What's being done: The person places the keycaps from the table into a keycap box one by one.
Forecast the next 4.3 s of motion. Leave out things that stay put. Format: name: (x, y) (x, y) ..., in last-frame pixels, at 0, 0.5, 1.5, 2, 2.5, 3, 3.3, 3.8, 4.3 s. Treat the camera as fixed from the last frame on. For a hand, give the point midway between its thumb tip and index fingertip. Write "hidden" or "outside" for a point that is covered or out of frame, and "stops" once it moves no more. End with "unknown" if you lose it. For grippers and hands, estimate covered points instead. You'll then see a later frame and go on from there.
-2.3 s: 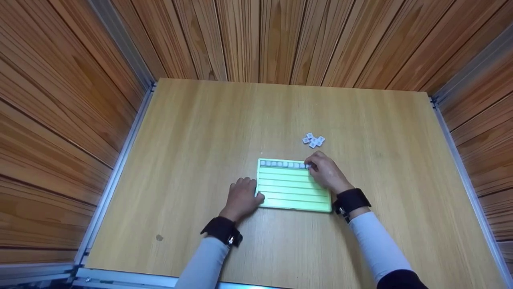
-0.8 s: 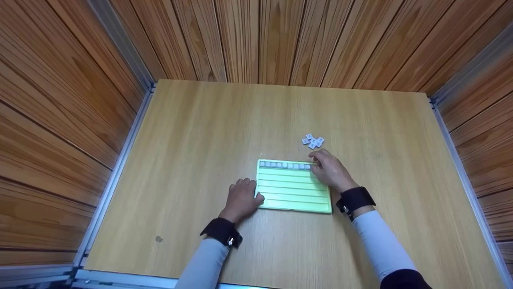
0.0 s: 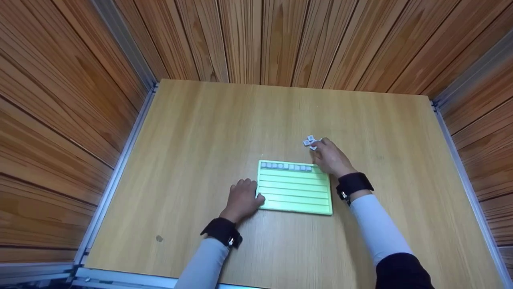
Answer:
small white keycap: (313, 148) (313, 148) hidden hidden (319, 151) (322, 153) (322, 155) (320, 158) (318, 163)
right hand: (315, 152) (313, 152) (316, 148) (315, 155) (319, 153) (323, 154) (322, 155) (321, 159) (320, 164)

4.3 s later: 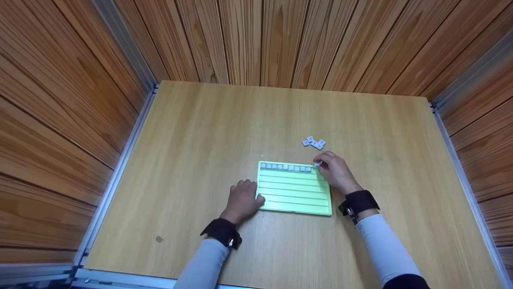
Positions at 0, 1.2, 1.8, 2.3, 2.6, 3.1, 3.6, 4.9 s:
right hand: (319, 165) (317, 172) (317, 170) (319, 166) (321, 164) (321, 155) stops

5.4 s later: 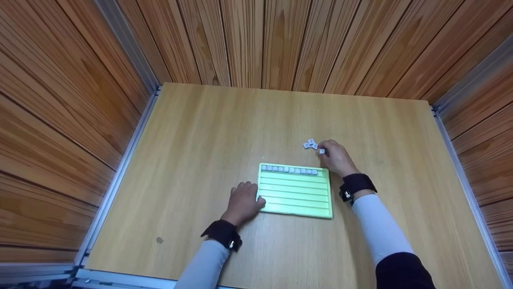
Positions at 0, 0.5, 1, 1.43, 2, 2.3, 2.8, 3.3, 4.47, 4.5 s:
small white keycap: (321, 151) (322, 153) (323, 150) (322, 153) (321, 156) (320, 161) (321, 166) (320, 171) stops
right hand: (323, 152) (325, 154) (323, 153) (323, 155) (322, 158) (323, 162) (324, 166) (323, 171) stops

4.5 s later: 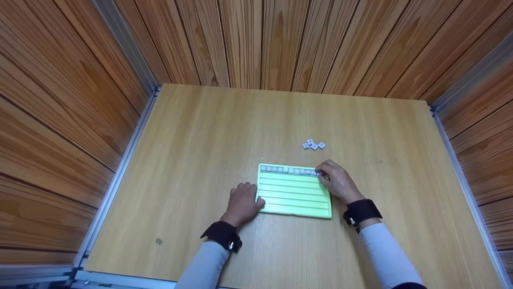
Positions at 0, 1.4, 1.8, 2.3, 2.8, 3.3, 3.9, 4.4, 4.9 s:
small white keycap: (321, 145) (321, 145) (321, 145) (321, 145) (321, 145) (322, 146) (324, 149) (317, 155) (308, 162)
right hand: (320, 175) (327, 157) (326, 150) (324, 145) (322, 148) (324, 149) (324, 150) (318, 156) (310, 164)

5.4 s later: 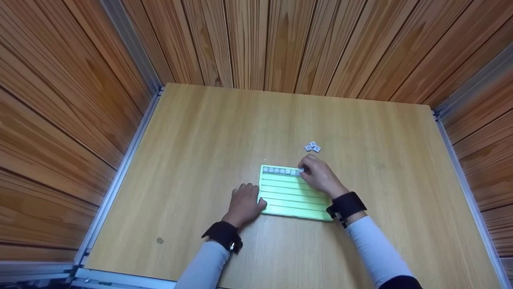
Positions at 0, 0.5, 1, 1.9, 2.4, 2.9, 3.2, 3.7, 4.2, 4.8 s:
small white keycap: (301, 170) (286, 174) (275, 175) (265, 175) stops
right hand: (303, 172) (288, 176) (276, 176) (268, 176) (268, 177) (269, 174) (279, 169) (300, 161) (318, 151) (317, 151)

